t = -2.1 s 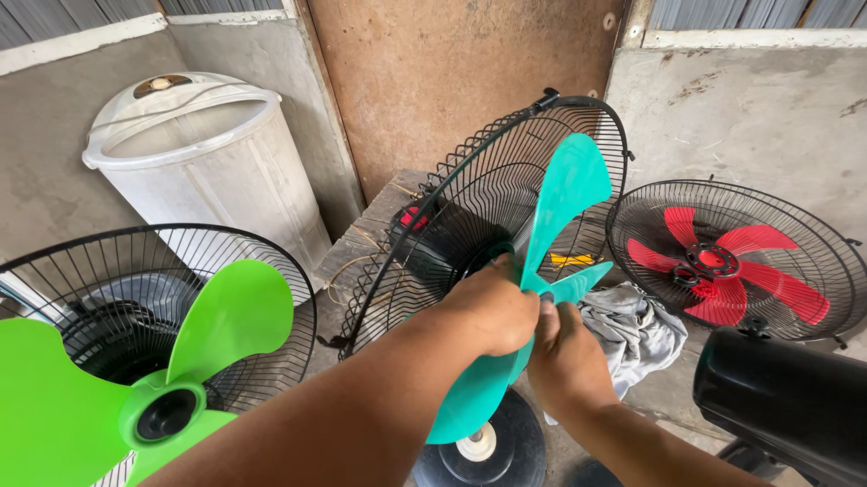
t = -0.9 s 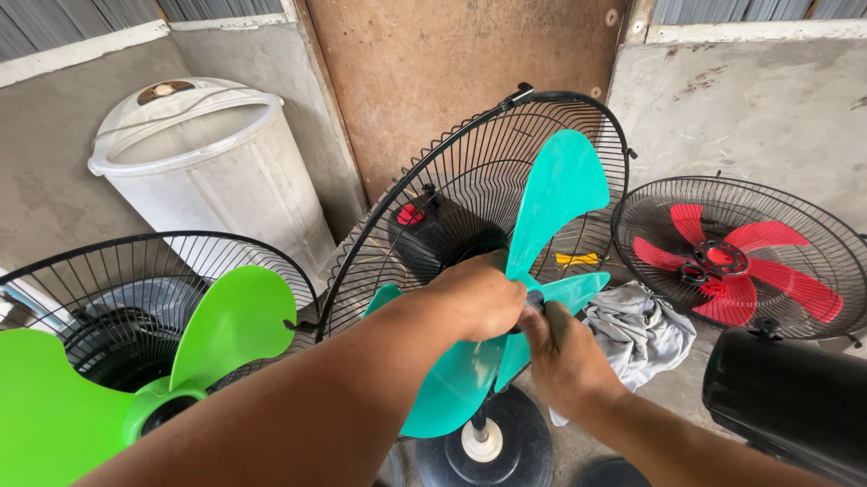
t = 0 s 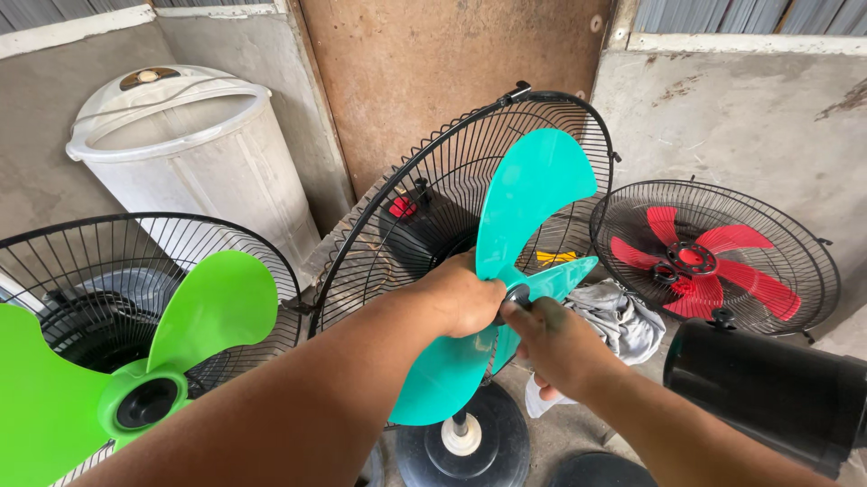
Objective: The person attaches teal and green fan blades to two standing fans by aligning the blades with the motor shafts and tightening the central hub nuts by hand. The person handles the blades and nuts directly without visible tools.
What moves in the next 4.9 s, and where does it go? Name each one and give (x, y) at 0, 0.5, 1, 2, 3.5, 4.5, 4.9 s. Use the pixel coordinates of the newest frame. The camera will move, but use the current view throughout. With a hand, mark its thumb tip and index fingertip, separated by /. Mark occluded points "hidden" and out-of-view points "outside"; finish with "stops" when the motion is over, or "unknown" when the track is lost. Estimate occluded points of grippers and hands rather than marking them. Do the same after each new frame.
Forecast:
left hand: (498, 282)/(498, 268) (499, 285)/(499, 268) (498, 284)/(500, 264) (498, 284)/(495, 261) (499, 281)/(495, 262) (499, 288)/(494, 270) (492, 289)/(493, 286)
right hand: (514, 303)/(525, 339) (535, 291)/(508, 338) (515, 298)/(519, 304) (530, 286)/(505, 324) (527, 278)/(516, 322) (518, 293)/(521, 335) (514, 299)/(502, 347)

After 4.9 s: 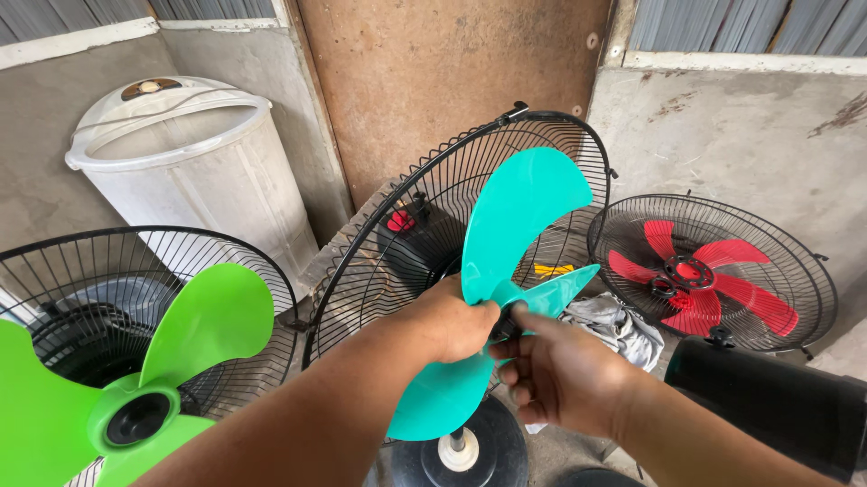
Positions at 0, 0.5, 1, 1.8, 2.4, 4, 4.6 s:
dark gray ribbed hub nut: (508, 323) (512, 317) (516, 314) (533, 380) (538, 384) hidden (548, 433)
teal fan blade: (503, 303) (505, 301) (508, 302) (506, 313) (411, 461) stops
black standing fan with wire guard and red knob: (425, 248) (425, 248) (425, 248) (425, 248) (425, 248) (425, 248) (406, 321)
left hand: (490, 302)/(491, 298) (490, 301)/(491, 300) (491, 303)/(494, 303) (491, 312)/(488, 308) (338, 406)/(351, 383) (434, 444)/(419, 409) (398, 457)/(380, 393)
right hand: (512, 313)/(499, 361) (499, 341)/(534, 332) (501, 321)/(518, 346) (539, 376)/(543, 383) (581, 377)/(523, 389) (493, 455)/(454, 447) (557, 409)/(527, 395)

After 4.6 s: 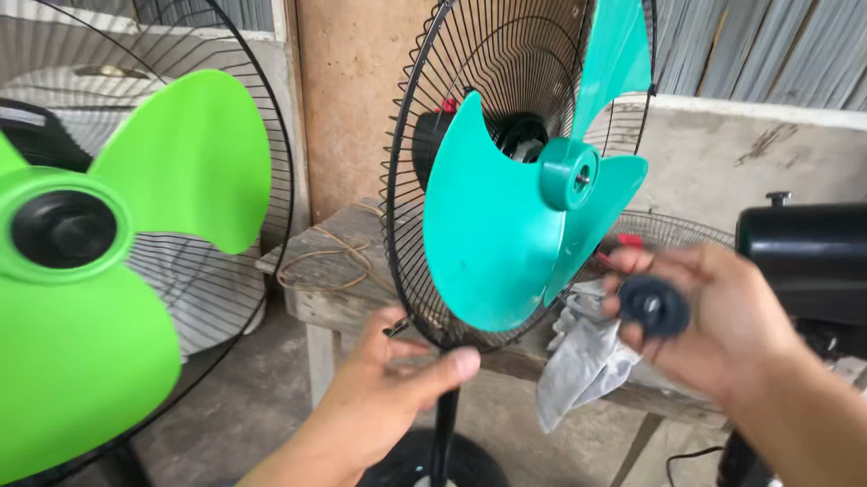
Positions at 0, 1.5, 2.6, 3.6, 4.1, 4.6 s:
dark gray ribbed hub nut: (653, 306) (452, 274) hidden hidden (192, 326) hidden
black hub nut: (64, 229) (64, 229) (68, 251) (77, 255) (92, 253) (57, 252)
lime green fan blade: (64, 223) (64, 223) (65, 244) (87, 243) (77, 240) (80, 236)
black standing fan with wire guard and red knob: (488, 149) (517, 148) stops
left hand: (461, 365)/(410, 323) (290, 299)/(291, 287) (80, 299)/(91, 299) (88, 299)/(95, 325) (83, 303)/(103, 285) (87, 292)/(97, 316)
right hand: (664, 264)/(616, 269) (425, 207)/(403, 238) (80, 277)/(172, 274) (83, 246)/(170, 275) (158, 217)/(131, 296) (92, 235)/(175, 257)

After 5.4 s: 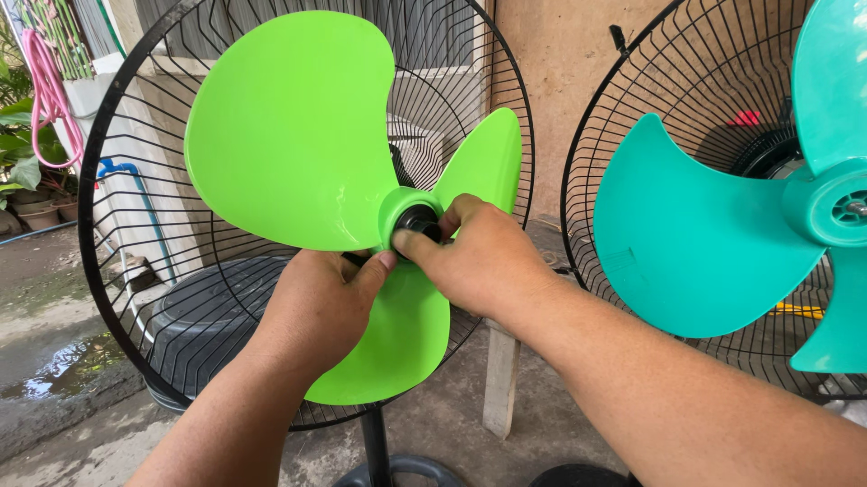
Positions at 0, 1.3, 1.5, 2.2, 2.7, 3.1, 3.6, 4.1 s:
dark gray ribbed hub nut: hidden hidden (458, 285) hidden hidden (451, 276) (438, 279) (472, 294)
black hub nut: (417, 227) (414, 231) (418, 231) (415, 232) (414, 230) (415, 234) (417, 231) (435, 244)
left hand: (389, 264)/(370, 292) (393, 264)/(382, 266) (394, 262)/(381, 267) (393, 263)/(377, 267) (392, 265)/(374, 267) (392, 264)/(371, 267) (392, 265)/(368, 266) (383, 262)/(356, 253)
right hand: (403, 231)/(445, 245) (414, 225)/(441, 248) (434, 203)/(429, 263) (420, 221)/(440, 253) (408, 233)/(441, 222) (422, 214)/(433, 243) (413, 233)/(435, 236) (432, 232)/(449, 264)

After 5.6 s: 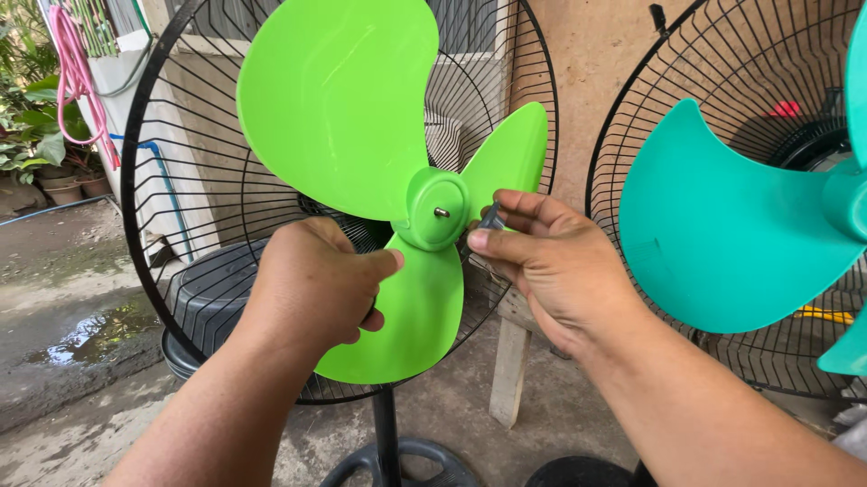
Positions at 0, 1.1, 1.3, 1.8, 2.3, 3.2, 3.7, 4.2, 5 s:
dark gray ribbed hub nut: (489, 222) (439, 216) stops
black hub nut: (368, 311) (399, 282) (399, 279) (401, 280) (399, 277) hidden hidden hidden hidden
left hand: (400, 252)/(359, 273) (412, 236)/(408, 231) stops
right hand: (482, 234)/(490, 196) (454, 234)/(457, 197) (454, 240)/(459, 208) (448, 231)/(470, 214) (433, 231)/(464, 201) (444, 238)/(451, 196) (444, 239)/(451, 199) (436, 222)/(468, 207) (444, 200)/(473, 228)

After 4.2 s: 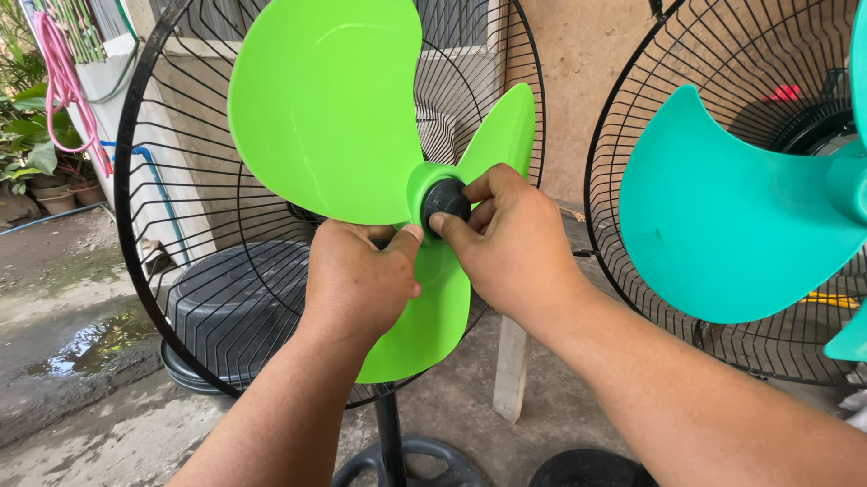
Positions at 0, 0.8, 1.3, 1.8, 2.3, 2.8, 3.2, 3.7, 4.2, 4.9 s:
right hand: (438, 222)/(470, 205) (447, 200)/(477, 227) (438, 223)/(470, 211) (440, 196)/(472, 195) (443, 197)/(470, 224) (444, 216)/(477, 188) (437, 224)/(454, 185) (454, 223)/(455, 193) (437, 207)/(466, 220) (447, 199)/(469, 205)

